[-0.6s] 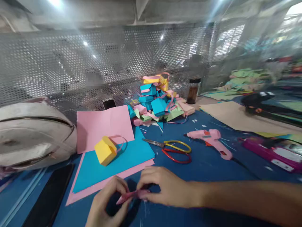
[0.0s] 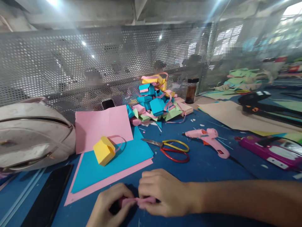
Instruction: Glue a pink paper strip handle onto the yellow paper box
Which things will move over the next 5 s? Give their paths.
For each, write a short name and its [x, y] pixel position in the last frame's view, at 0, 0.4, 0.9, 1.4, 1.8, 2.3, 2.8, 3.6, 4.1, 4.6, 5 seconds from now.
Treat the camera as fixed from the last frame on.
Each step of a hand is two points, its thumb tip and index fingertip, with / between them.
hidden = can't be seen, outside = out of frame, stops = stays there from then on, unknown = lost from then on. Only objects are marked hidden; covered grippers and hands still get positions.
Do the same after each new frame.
pink paper strip: [137, 201] [130, 185] [133, 176] [130, 185] [137, 196] [138, 200] [133, 195] [141, 199] [141, 199] [139, 195] [134, 180]
left hand: [133, 198]/[133, 206] [126, 184]/[126, 193] [122, 179]/[121, 191] [128, 188]/[129, 183] [133, 196]/[136, 202] [132, 198]/[135, 204] [129, 193]/[134, 194] [133, 200]/[138, 189] [129, 195]/[135, 192] [126, 196]/[133, 195] [121, 186]/[127, 179]
right hand: [141, 208]/[151, 203] [140, 176]/[145, 182] [142, 169]/[150, 176] [141, 178]/[148, 183] [143, 197]/[139, 197] [140, 199]/[137, 198] [139, 206]/[136, 196] [138, 195]/[142, 196] [142, 193]/[137, 195] [140, 192]/[136, 192] [147, 182]/[135, 170]

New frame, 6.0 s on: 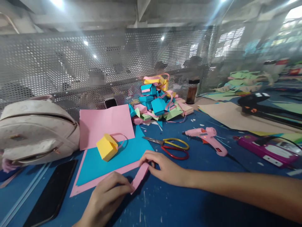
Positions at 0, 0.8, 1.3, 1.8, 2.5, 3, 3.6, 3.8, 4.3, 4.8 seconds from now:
pink paper strip: [139, 177] [138, 191] [147, 206] [141, 210] stops
pink hot glue gun: [206, 135] [206, 135] [206, 136] [208, 133] [148, 180] [147, 180] [147, 178] [147, 178] [150, 176] [144, 178]
left hand: [127, 190]/[134, 192] [129, 210]/[137, 205] [119, 213]/[135, 207] [109, 226]/[131, 220] outside/[134, 219] stops
right hand: [149, 166]/[139, 168] [180, 178]/[172, 174] [216, 148]/[224, 147] [202, 146]/[206, 148] [149, 198]/[169, 201] [148, 198]/[167, 202] [147, 197]/[165, 200] [146, 196]/[166, 200] [150, 193]/[169, 197] [144, 199]/[162, 200]

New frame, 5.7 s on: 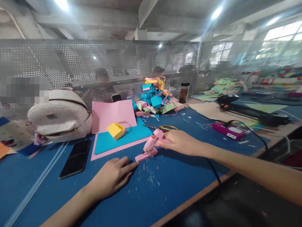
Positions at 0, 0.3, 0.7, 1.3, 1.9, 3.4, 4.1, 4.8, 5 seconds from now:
pink hot glue gun: [155, 139] [158, 137] [163, 136] [170, 134] [168, 130] [159, 134] [170, 131] [168, 133] [166, 133]
right hand: [155, 142]/[167, 147] [159, 141]/[167, 145] [164, 140]/[178, 144] [171, 137]/[185, 143] [168, 134]/[183, 140] [160, 138]/[167, 141] [170, 134]/[180, 141] [169, 136]/[182, 142] [167, 137]/[177, 141]

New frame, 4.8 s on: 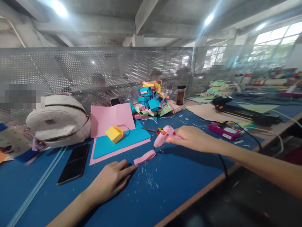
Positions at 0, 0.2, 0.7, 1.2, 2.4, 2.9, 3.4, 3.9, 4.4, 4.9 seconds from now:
pink hot glue gun: [165, 135] [163, 136] [158, 137] [149, 141] [146, 145] [156, 140] [163, 136] [166, 138] [162, 133] [169, 128]
right hand: [166, 139]/[178, 144] [164, 139]/[174, 143] [158, 141]/[169, 143] [150, 145]/[164, 147] [147, 148]/[161, 150] [157, 143]/[169, 146] [164, 140]/[174, 144] [167, 141]/[179, 145] [163, 137]/[173, 146] [168, 132]/[174, 137]

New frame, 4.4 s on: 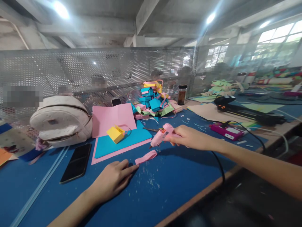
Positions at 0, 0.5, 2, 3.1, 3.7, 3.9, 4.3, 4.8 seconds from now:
pink paper strip: [146, 158] [146, 158] [146, 158] [145, 158] [153, 154] [156, 150] [152, 141] [138, 142]
pink hot glue gun: [164, 133] [171, 128] [177, 135] stops
yellow paper box: [116, 134] [116, 134] [116, 134] [116, 134] [119, 133] [114, 135] [111, 134] [130, 142]
left hand: [130, 174]/[140, 167] [130, 174]/[140, 167] [130, 173]/[141, 166] [129, 172]/[139, 166] [119, 134]/[121, 129] [119, 132]/[120, 129] [115, 130]/[113, 129] [135, 134]/[133, 134]
right hand: [164, 137]/[175, 146] [169, 132]/[175, 137] [179, 132]/[180, 129] [151, 153]/[154, 153] [157, 146]/[160, 146] [159, 141]/[162, 141] [157, 130]/[157, 133] [141, 133]/[141, 133]

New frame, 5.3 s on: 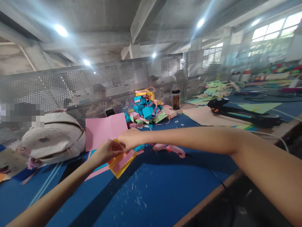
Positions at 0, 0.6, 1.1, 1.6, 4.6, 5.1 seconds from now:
pink paper strip: [124, 161] [123, 159] [120, 165] [124, 169] [123, 162] [123, 163]
yellow paper box: [121, 160] [121, 159] [119, 157] [119, 159] [119, 152] [119, 153]
left hand: [125, 152]/[123, 152] [122, 151]/[120, 153] [121, 156]/[123, 155] [118, 162]/[125, 158] unknown
right hand: [126, 153]/[124, 149] [116, 138]/[116, 137] [125, 165]/[129, 144] [126, 164]/[124, 155] [130, 153]/[125, 151] [129, 154]/[125, 153]

